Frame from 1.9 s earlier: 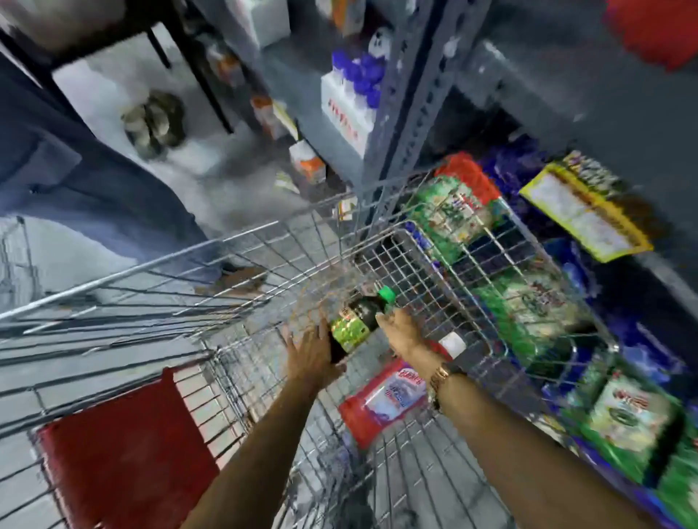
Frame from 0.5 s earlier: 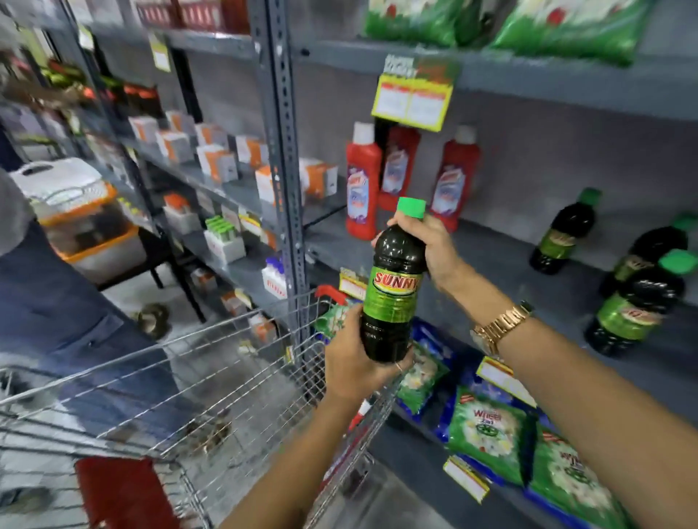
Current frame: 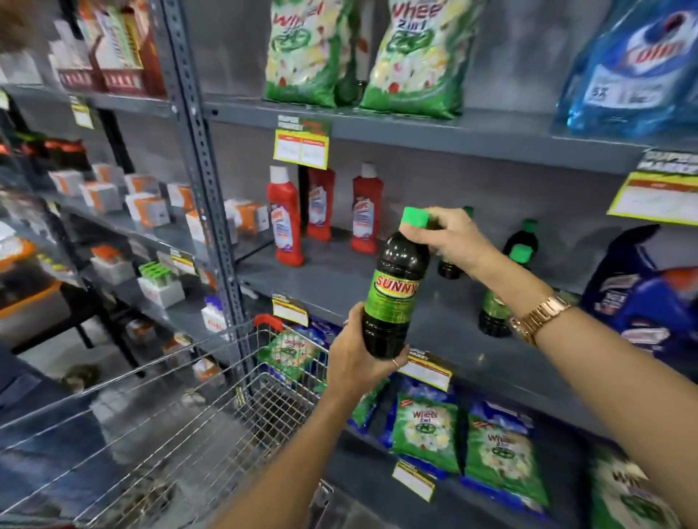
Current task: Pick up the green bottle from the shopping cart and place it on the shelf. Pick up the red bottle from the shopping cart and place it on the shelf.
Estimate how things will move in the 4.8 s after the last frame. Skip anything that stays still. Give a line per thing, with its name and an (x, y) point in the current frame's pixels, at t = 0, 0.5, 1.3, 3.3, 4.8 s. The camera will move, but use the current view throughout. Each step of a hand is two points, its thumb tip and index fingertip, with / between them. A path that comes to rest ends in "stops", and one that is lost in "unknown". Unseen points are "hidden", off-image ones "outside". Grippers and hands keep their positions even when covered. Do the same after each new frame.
dark Sunny bottle with green cap and label: (395, 286) (440, 276) (445, 270) hidden (445, 267)
red Harpic bottle with white cap: hidden hidden hidden (275, 462) (340, 275)
left hand: (410, 348)/(373, 304) (447, 321)/(429, 296) (442, 312)/(429, 295) (272, 521)/(253, 499) (365, 342)/(318, 316)
right hand: (397, 228)/(395, 224) (437, 240)/(446, 237) (445, 248)/(456, 242) (284, 432)/(284, 440) (323, 204)/(337, 223)

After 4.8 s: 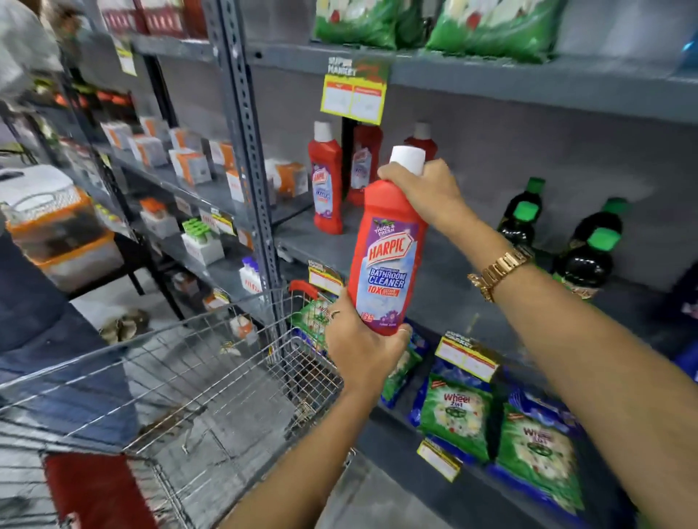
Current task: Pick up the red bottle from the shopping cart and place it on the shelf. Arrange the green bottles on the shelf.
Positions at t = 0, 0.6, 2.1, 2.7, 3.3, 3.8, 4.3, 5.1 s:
dark Sunny bottle with green cap and label: (517, 235) (517, 235) (517, 235) (517, 235) (517, 235) (517, 235) (517, 235) (502, 254)
red Harpic bottle with white cap: (387, 249) (389, 230) (370, 197) (375, 199) stops
left hand: (409, 325)/(358, 291) (405, 302)/(377, 272) (343, 228)/(323, 210) (341, 228)/(321, 215) (338, 226)/(320, 212) (338, 228)/(318, 212) (437, 256)/(427, 242) (503, 290)/(476, 268)
right hand: (376, 166)/(389, 189) (374, 210)/(388, 198) (362, 248)/(374, 240) (366, 246)/(383, 238) (367, 242)/(386, 234) (381, 249)/(398, 235) (503, 283)/(508, 284) (540, 310)/(570, 317)

